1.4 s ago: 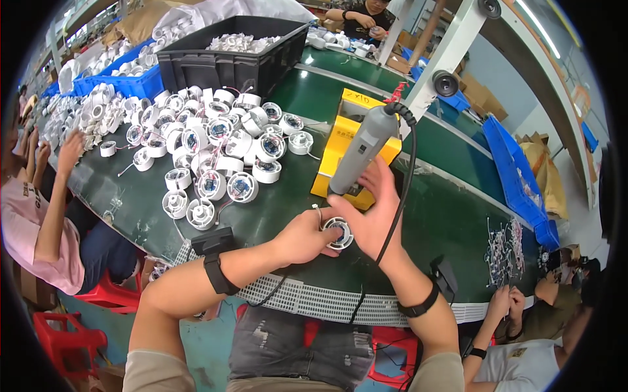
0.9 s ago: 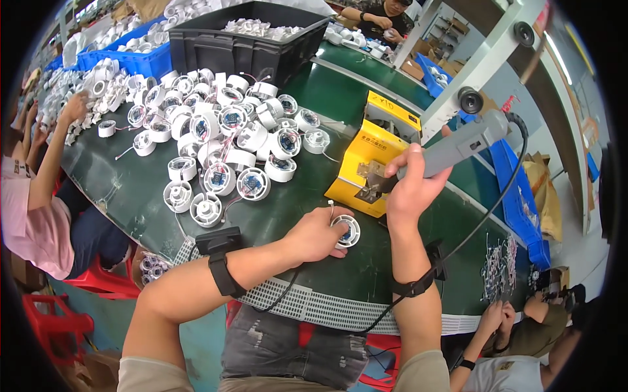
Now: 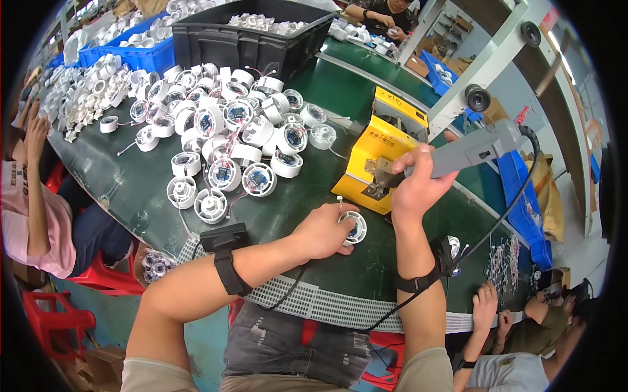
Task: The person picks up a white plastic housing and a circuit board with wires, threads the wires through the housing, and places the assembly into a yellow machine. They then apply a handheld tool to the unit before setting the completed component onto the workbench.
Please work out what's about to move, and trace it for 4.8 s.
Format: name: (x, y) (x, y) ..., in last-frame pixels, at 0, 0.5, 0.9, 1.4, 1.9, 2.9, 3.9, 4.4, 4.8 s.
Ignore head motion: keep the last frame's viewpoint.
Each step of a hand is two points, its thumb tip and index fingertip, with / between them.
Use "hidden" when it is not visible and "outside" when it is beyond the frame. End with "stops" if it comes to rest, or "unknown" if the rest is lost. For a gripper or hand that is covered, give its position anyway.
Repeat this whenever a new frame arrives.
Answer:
grey electric screwdriver: (461, 154) (466, 152) (457, 148) (450, 191) (436, 190) (409, 161) stops
round white plastic housing with circuit board and wires: (351, 227) (350, 228) (351, 228) (350, 227) (349, 226) (394, 249) (360, 234) (363, 232) (363, 221)
left hand: (354, 222)/(355, 216) (353, 222)/(355, 215) (354, 222)/(355, 215) (353, 220)/(357, 216) (352, 218)/(356, 214) (372, 232)/(372, 242) (360, 205)/(368, 213) (366, 217)/(375, 214) (363, 203)/(373, 201)
right hand: (426, 146)/(445, 132) (426, 143)/(446, 129) (422, 143)/(439, 128) (414, 185)/(428, 161) (398, 188)/(414, 165) (384, 264)/(408, 236) (380, 250)/(385, 250) (385, 236)/(387, 234) (396, 239)/(397, 229)

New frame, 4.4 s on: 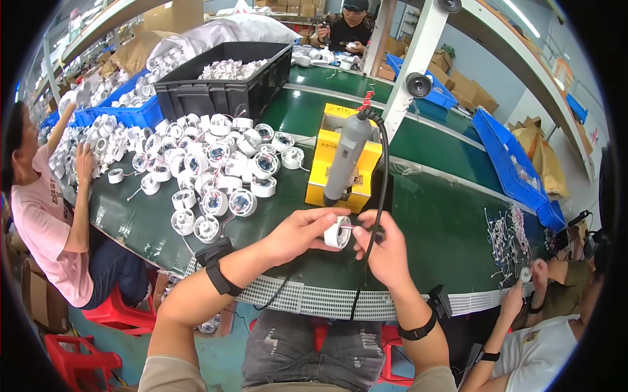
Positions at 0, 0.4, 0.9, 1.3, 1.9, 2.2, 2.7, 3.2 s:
grey electric screwdriver: (346, 159) (346, 159) (346, 159) (346, 159) (338, 156) (402, 132) (387, 130) (393, 154)
left hand: (334, 216)/(347, 214) (329, 205)/(342, 202) (338, 226)/(348, 202) (341, 232)/(352, 202) (336, 226)/(342, 215) (335, 227)/(339, 217) (333, 225)/(337, 217) (332, 222)/(337, 214)
right hand: (359, 231)/(361, 229) (369, 231)/(367, 222) (349, 231)/(350, 220) (349, 229)/(361, 211) (328, 176)/(348, 150) (383, 131)/(397, 118) (370, 131)/(382, 121) (375, 153)/(384, 139)

